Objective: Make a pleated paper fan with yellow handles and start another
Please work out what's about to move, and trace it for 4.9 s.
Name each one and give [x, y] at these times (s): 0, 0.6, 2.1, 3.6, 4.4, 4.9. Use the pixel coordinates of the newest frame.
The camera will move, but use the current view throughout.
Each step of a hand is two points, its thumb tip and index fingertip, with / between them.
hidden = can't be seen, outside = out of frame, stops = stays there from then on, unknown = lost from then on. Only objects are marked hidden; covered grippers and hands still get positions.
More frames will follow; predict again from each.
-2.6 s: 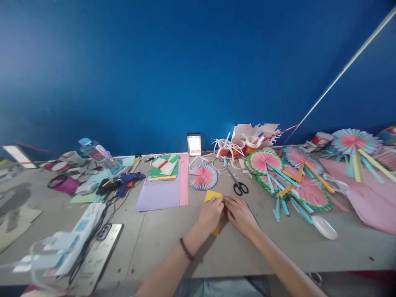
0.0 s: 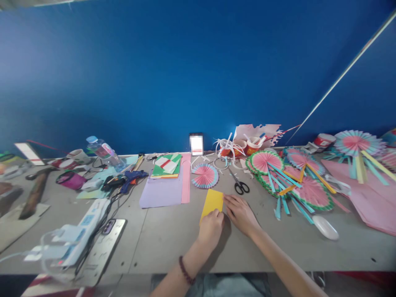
yellow paper: [212, 205] [212, 206] [212, 211] [223, 214] [221, 218] [217, 212]
left hand: [219, 217]/[221, 221] [218, 218]/[221, 221] [212, 242]/[216, 247] [222, 228]/[222, 216] [211, 208]/[214, 212] [207, 206]/[210, 207]
right hand: [229, 207]/[221, 200] [229, 207]/[221, 199] [229, 207]/[221, 200] [227, 202]/[223, 199] [226, 203]/[221, 200] [219, 206]/[217, 195]

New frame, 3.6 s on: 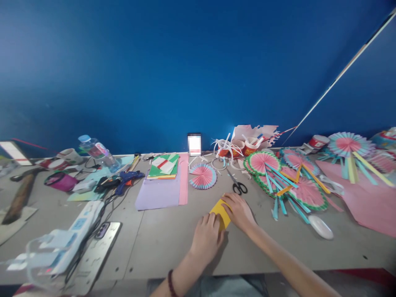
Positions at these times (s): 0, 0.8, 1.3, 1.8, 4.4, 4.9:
yellow paper: [220, 214] [219, 219] [215, 212] [208, 207] stops
left hand: [220, 229]/[220, 217] [209, 210]/[212, 213] [205, 207]/[208, 208] [202, 200]/[204, 202] unknown
right hand: [225, 203]/[221, 200] [224, 204]/[219, 201] [217, 207]/[215, 196] [212, 202]/[212, 192] unknown

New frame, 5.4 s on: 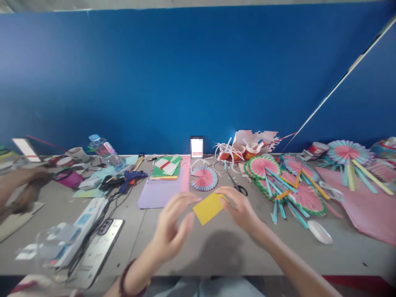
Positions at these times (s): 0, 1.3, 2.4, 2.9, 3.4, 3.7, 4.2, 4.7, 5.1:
yellow paper: [209, 208] [211, 207] [210, 214] [205, 200] [212, 207] [216, 208] [213, 217] [212, 220] [211, 220]
left hand: [200, 213]/[206, 203] [203, 214]/[209, 204] [203, 233]/[207, 224] [201, 183]/[204, 186] [202, 186]/[206, 185] [207, 190]/[207, 189] [201, 198]/[201, 194] [202, 211]/[207, 199] [203, 211]/[207, 198]
right hand: [218, 200]/[213, 195] [216, 203]/[208, 197] [214, 203]/[211, 199] [208, 191]/[208, 178] [210, 186]/[210, 187] [209, 186]/[209, 185] [220, 196]/[214, 192] [215, 209]/[208, 199] [214, 210]/[209, 198]

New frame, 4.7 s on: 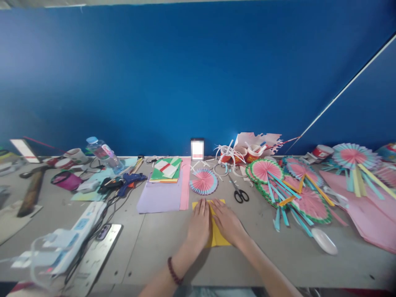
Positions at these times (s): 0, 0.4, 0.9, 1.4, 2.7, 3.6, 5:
yellow paper: [213, 224] [212, 225] [212, 224] [213, 225] [212, 224] [211, 217] [212, 216]

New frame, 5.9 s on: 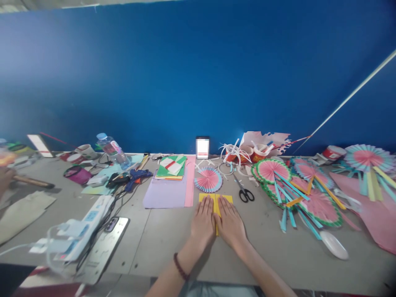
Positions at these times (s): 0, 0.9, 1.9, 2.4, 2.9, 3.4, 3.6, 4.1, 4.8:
yellow paper: [216, 214] [208, 212] [207, 212] [207, 212] [210, 221] [225, 245] [215, 211] [212, 184] [204, 182]
left hand: [211, 214]/[213, 198] [212, 214]/[212, 201] [211, 212]/[213, 199] [212, 212]/[213, 199] [225, 280]/[220, 228] [213, 258]/[223, 247] [203, 205]/[210, 206] [194, 167]/[204, 180] [214, 177]/[214, 170]

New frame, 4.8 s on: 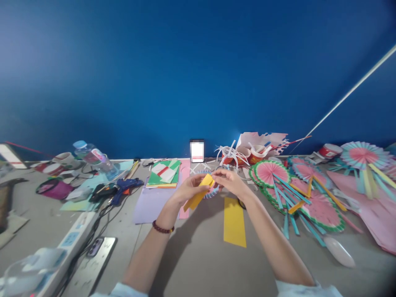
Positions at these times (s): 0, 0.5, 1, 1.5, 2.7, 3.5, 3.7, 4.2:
yellow paper: [200, 192] [199, 197] [202, 198] [203, 201] stops

